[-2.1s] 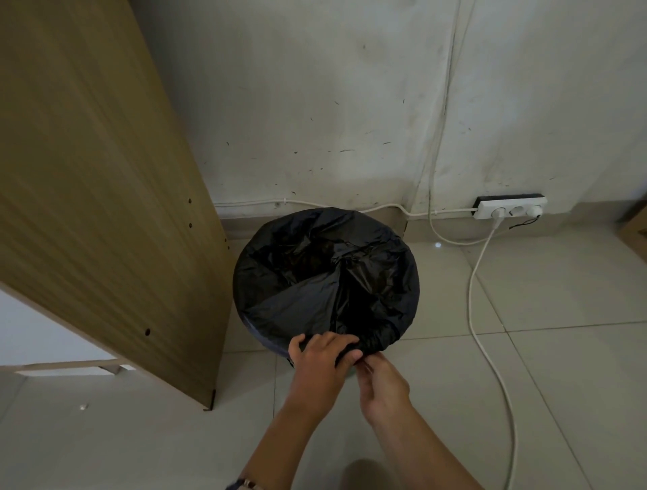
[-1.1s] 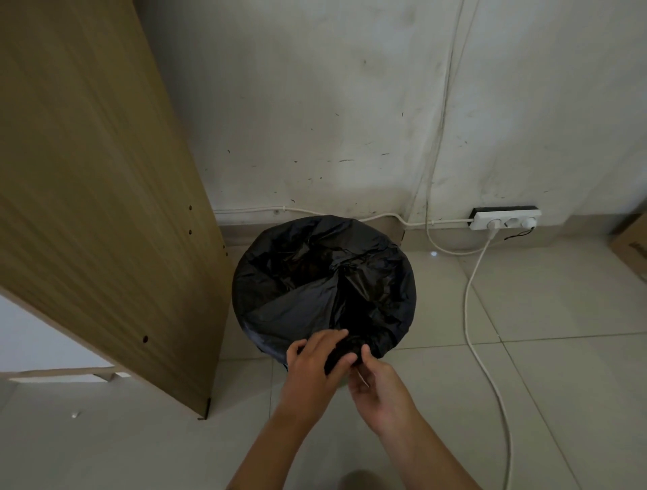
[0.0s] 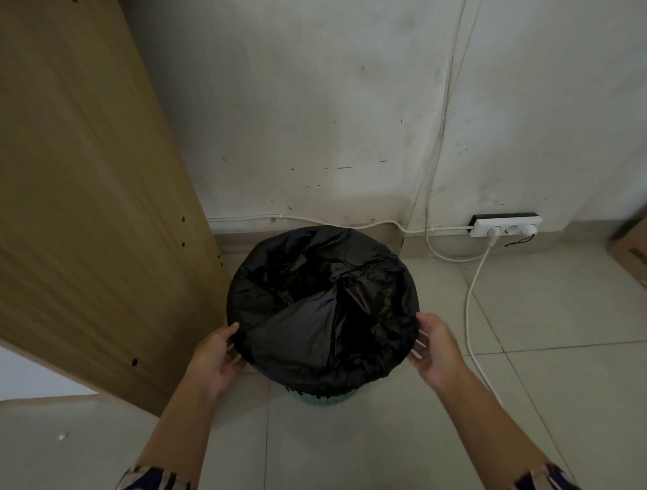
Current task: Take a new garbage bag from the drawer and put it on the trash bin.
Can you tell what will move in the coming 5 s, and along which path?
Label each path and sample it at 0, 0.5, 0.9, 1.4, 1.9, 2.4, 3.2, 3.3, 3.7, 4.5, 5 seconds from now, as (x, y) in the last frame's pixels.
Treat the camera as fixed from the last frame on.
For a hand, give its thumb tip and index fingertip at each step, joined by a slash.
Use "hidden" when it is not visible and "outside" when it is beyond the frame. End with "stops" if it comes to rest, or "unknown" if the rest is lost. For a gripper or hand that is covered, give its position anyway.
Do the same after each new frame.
black garbage bag: (322, 308) (324, 310) (323, 312) (324, 316) (324, 314) (325, 309) (326, 299) (326, 300) (327, 296) (324, 302) (330, 317)
left hand: (242, 326)/(247, 325) (223, 282)/(231, 295) (228, 290)/(236, 294) (235, 259)/(235, 278) (248, 263)/(257, 272) (251, 246)/(260, 247) (274, 241)/(278, 248) (273, 241)/(278, 248) (272, 244)/(283, 241) (257, 251)/(246, 246) (244, 267)/(243, 276)
right hand: (411, 317)/(404, 316) (409, 278)/(397, 286) (402, 279)/(398, 282) (392, 240)/(384, 259) (378, 250)/(377, 247) (364, 224)/(371, 229) (350, 234)/(346, 233) (350, 234)/(347, 232) (350, 235)/(341, 228) (355, 249)/(360, 242) (363, 315)/(361, 313)

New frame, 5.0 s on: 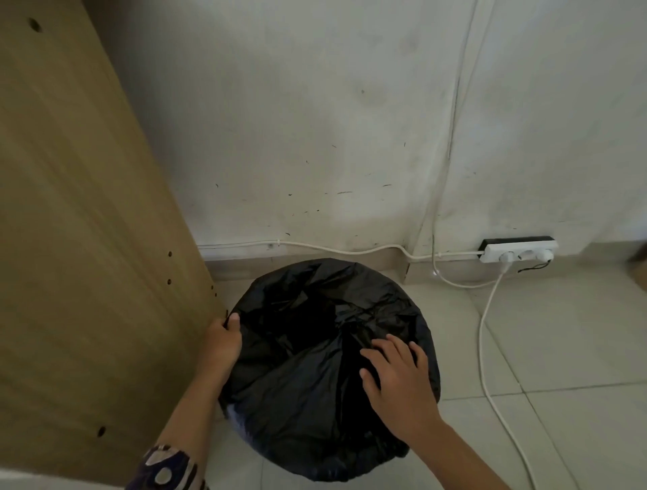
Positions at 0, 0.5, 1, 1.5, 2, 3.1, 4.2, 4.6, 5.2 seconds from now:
black garbage bag: (330, 368) (334, 389) (339, 393) (344, 394) (351, 394) (355, 398) (355, 396) (359, 403) (360, 396)
green plastic trash bin: (330, 374) (339, 386) (347, 390) (355, 393) (359, 396) (362, 401) (359, 401) (361, 408) (362, 401)
left hand: (233, 310)/(234, 318) (240, 312)/(238, 311) (245, 323)/(242, 318) (265, 334)/(243, 305) (266, 341)/(246, 307) (275, 335)/(257, 298) (272, 345)/(255, 304) (274, 345)/(260, 308) (263, 340)/(258, 306)
right hand: (367, 368)/(364, 362) (343, 387)/(341, 358) (330, 387)/(330, 378) (325, 392)/(324, 368) (321, 390)/(317, 369) (327, 380)/(329, 363) (306, 404)/(308, 358) (313, 445)/(326, 393) (315, 369)/(319, 343)

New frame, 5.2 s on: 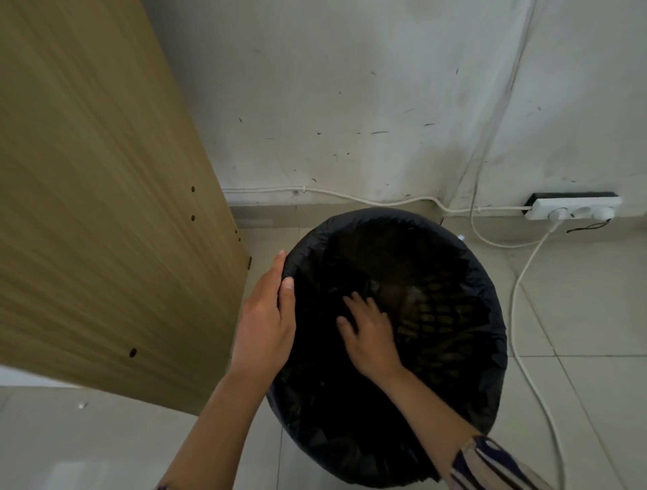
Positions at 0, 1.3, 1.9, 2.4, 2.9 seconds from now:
black garbage bag: (389, 341) (351, 301) (352, 305) (346, 307) (347, 310)
green plastic trash bin: (389, 348) (351, 310) (351, 314) (345, 317) (345, 337)
left hand: (291, 276)/(286, 242) (252, 246)/(249, 231) (249, 282)/(242, 271) (258, 287)/(233, 275) (304, 347)/(290, 310)
right hand: (341, 313)/(345, 289) (393, 310)/(405, 290) (456, 291)/(456, 268) (427, 286)/(437, 265) (398, 351)/(395, 291)

